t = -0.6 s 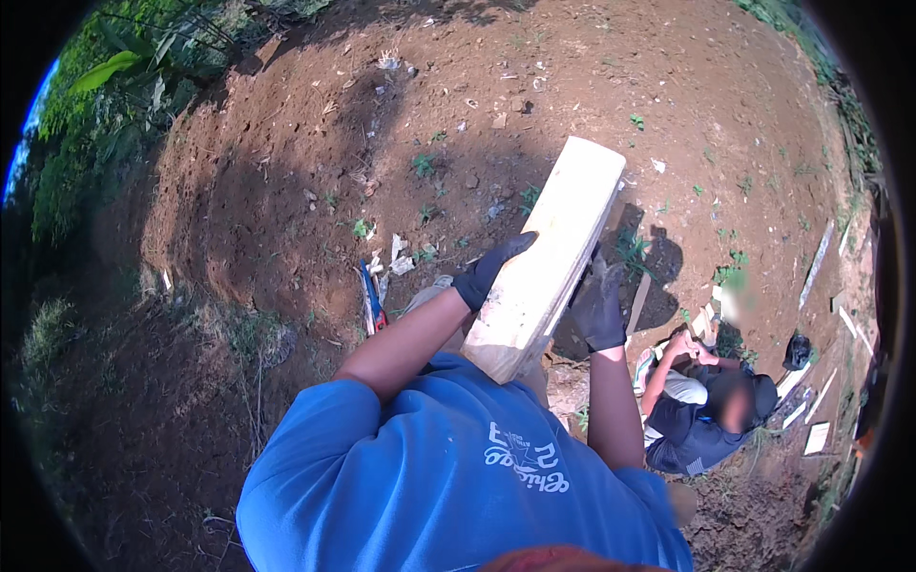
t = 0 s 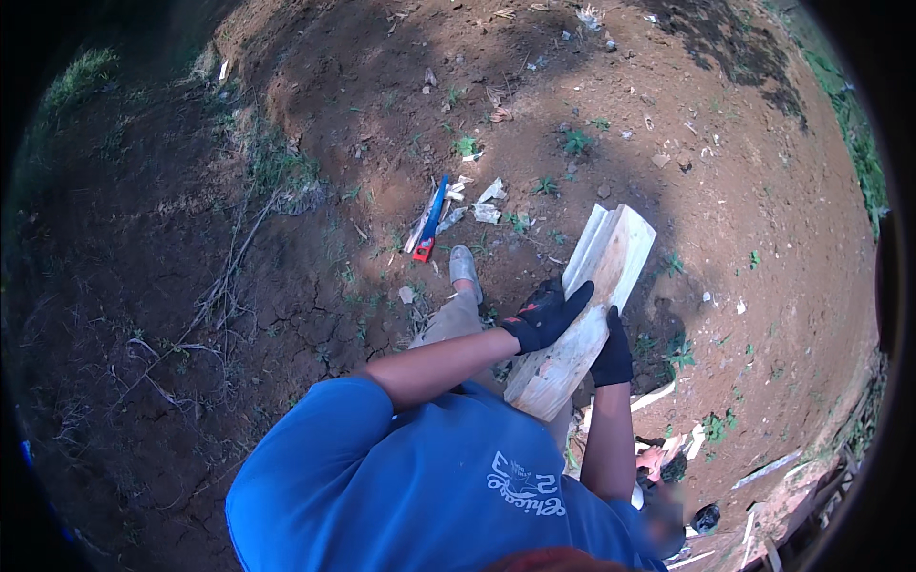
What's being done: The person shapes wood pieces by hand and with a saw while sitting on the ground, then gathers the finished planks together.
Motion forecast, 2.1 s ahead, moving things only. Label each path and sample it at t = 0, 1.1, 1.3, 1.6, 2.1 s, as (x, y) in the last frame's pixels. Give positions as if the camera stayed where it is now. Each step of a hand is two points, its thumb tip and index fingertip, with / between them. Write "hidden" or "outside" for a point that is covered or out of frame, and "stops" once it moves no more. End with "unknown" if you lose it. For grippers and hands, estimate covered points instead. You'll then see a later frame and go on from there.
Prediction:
stack of pale wooden planks: (584, 312) (511, 281) (503, 287) (515, 301) (600, 375)
blue hand saw with red handle: (432, 220) (431, 224) (429, 225) (395, 253) (398, 277)
left hand: (588, 291)/(564, 277) (434, 264)/(430, 260) (421, 263)/(423, 259) (382, 282)/(386, 279) (382, 295)/(376, 295)
right hand: (610, 307)/(588, 297) (526, 282)/(515, 281) (521, 283)/(511, 281) (545, 298)/(530, 292) (633, 390)/(623, 364)

